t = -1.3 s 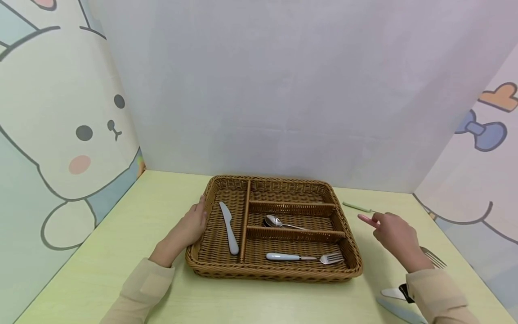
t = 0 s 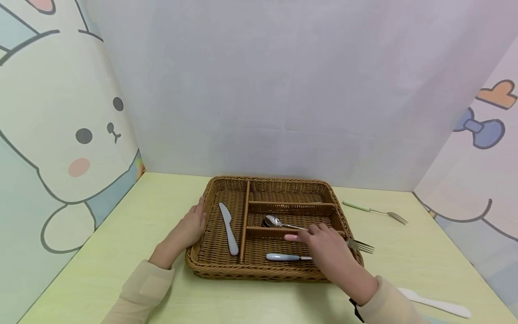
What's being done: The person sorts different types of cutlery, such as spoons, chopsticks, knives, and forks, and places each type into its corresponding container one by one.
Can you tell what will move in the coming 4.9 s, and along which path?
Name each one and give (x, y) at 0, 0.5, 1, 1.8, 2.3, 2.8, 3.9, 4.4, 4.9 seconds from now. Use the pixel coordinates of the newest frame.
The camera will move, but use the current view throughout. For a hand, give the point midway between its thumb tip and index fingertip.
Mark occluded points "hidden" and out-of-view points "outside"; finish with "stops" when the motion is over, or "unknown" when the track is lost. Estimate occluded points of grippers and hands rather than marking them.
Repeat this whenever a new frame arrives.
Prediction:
pink-handled fork: (298, 238) (286, 255) (291, 263) (302, 264) stops
right hand: (308, 244) (292, 261) (288, 267) (299, 251) (326, 231) (353, 218) (371, 212) (374, 215) (376, 217)

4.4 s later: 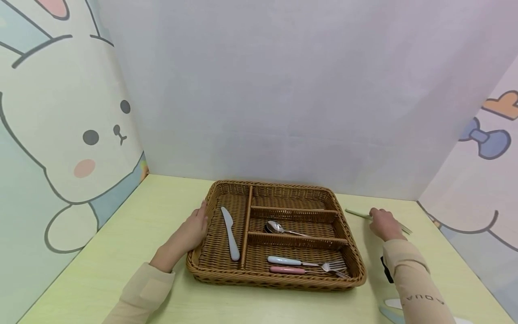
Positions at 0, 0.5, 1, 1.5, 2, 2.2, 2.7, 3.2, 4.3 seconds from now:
green-handled fork: (368, 217) (369, 223) (369, 224) (371, 223) (373, 219) (371, 218) (352, 218) (326, 229) (301, 255)
right hand: (378, 222) (379, 225) (379, 225) (381, 226) (383, 226) (381, 225) (362, 225) (336, 237) (304, 260)

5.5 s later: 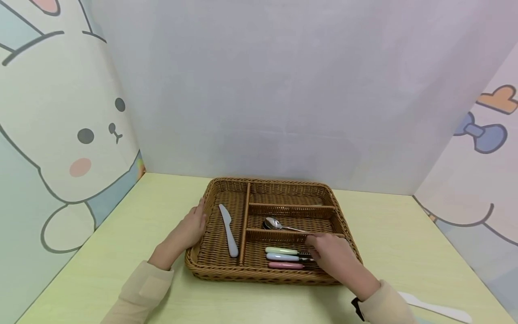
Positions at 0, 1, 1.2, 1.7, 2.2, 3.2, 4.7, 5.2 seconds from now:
white plastic knife: (427, 306) (427, 306) (427, 306) (415, 299) (418, 300) (412, 289) (323, 243) (292, 228)
right hand: (312, 254) (388, 273) (399, 282) (419, 312) (427, 309) (424, 298) (331, 246) (300, 233)

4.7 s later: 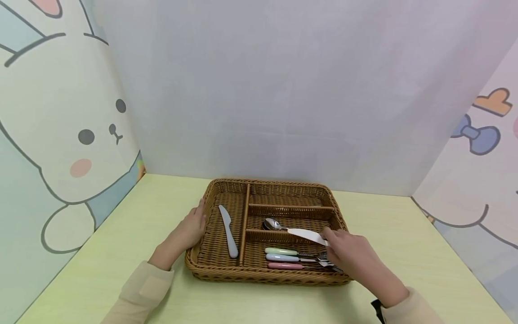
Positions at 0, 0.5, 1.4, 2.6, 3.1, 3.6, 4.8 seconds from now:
white plastic knife: (322, 240) (291, 226) (253, 212) (230, 206) (230, 209) (230, 213) (233, 224)
right hand: (330, 246) (300, 233) (256, 219) (230, 222) (227, 234) (226, 238) (268, 223)

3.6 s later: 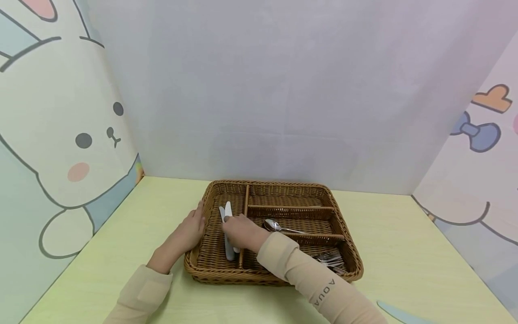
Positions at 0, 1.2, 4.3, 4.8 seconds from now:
white plastic knife: (229, 214) (232, 226) stops
right hand: (226, 240) (267, 225) unknown

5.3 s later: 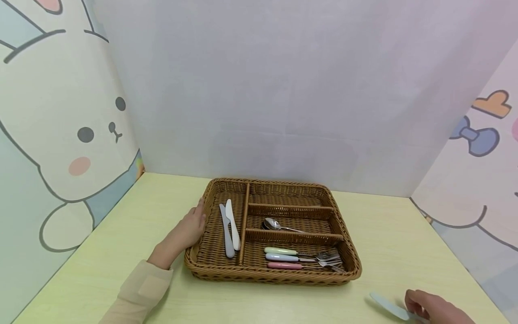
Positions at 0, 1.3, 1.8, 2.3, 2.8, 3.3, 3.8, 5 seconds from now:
pale green plastic knife: hidden (355, 269) (323, 244) (296, 228) (267, 216) (245, 206) (232, 209) (228, 202)

